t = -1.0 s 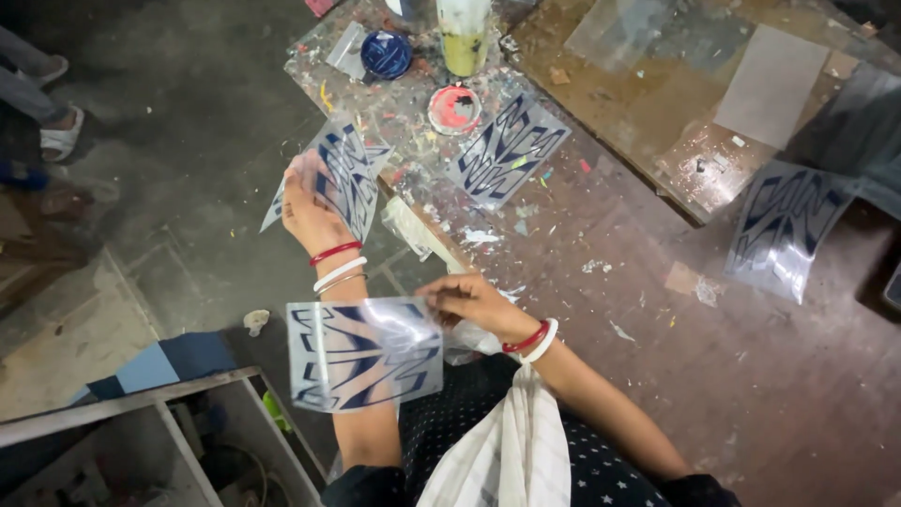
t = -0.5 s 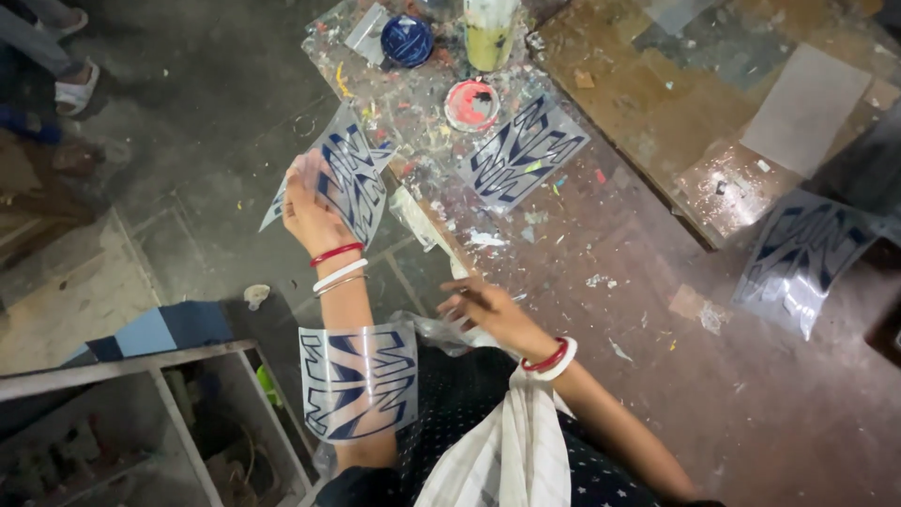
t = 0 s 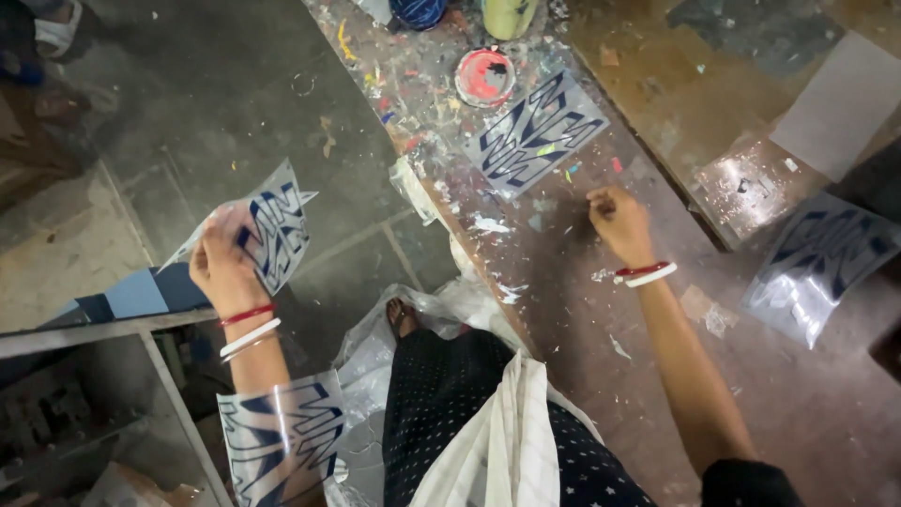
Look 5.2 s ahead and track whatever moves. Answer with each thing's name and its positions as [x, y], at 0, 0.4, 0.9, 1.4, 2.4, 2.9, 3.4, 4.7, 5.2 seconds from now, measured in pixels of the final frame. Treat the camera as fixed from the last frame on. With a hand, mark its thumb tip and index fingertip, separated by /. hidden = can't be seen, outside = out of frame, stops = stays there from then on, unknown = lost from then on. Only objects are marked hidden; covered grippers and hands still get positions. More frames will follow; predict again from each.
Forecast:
bunch of clear sheets with blue print: [263, 230] [264, 258] [269, 265] [288, 259] [308, 246] [324, 235] [333, 225] [255, 250] [234, 265]
clear sheet with blue zigzag print: [283, 437] [284, 452] [283, 461] [282, 457] [283, 404] [282, 413] [320, 440] [273, 453] [266, 448]
clear sheet with blue zigzag print: [539, 134] [528, 128] [519, 125] [503, 138] [528, 156] [552, 247] [275, 302] [245, 344] [235, 352]
left hand: [209, 223]/[225, 212] [210, 256]/[222, 248] [227, 259]/[244, 251] [257, 252]/[272, 248] [272, 233]/[286, 228] [290, 223]/[302, 219] [322, 253]/[317, 227] [204, 269]/[228, 237] [183, 284]/[202, 265]
right hand: [591, 207]/[590, 197] [586, 94]/[589, 94] [564, 96]/[572, 94] [459, 205]/[468, 194] [521, 228]/[530, 223] [589, 271]/[596, 253] [368, 276]/[350, 257] [628, 287]/[628, 279] [574, 195]/[571, 182]

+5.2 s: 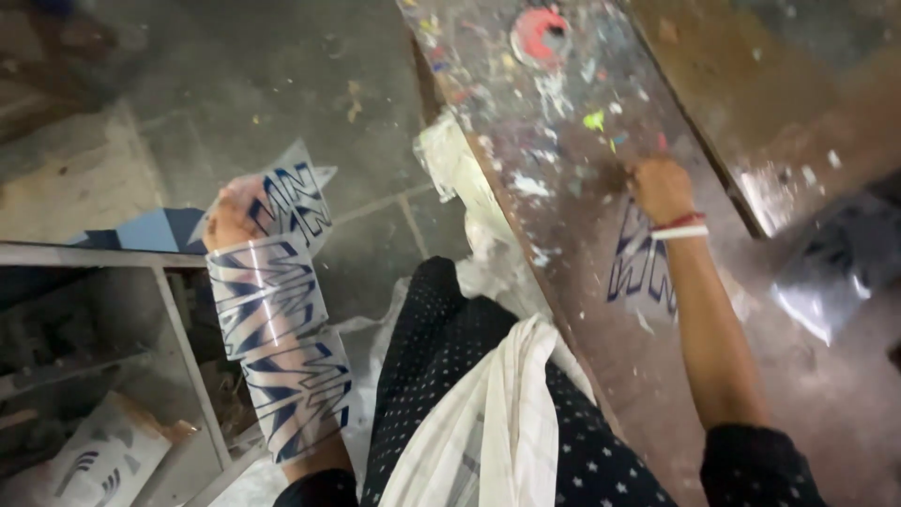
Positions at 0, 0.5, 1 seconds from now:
bunch of clear sheets with blue print: [284, 201] [203, 233] [38, 137]
clear sheet with blue zigzag print: [298, 392] [244, 398] [90, 320]
clear sheet with blue zigzag print: [266, 293] [204, 320] [56, 238]
clear sheet with blue zigzag print: [648, 253] [535, 229] [256, 29]
left hand: [233, 212]/[250, 197] [148, 227]/[167, 223] outside/[23, 131]
right hand: [629, 184]/[627, 171] [558, 173]/[559, 168] [327, 2]/outside

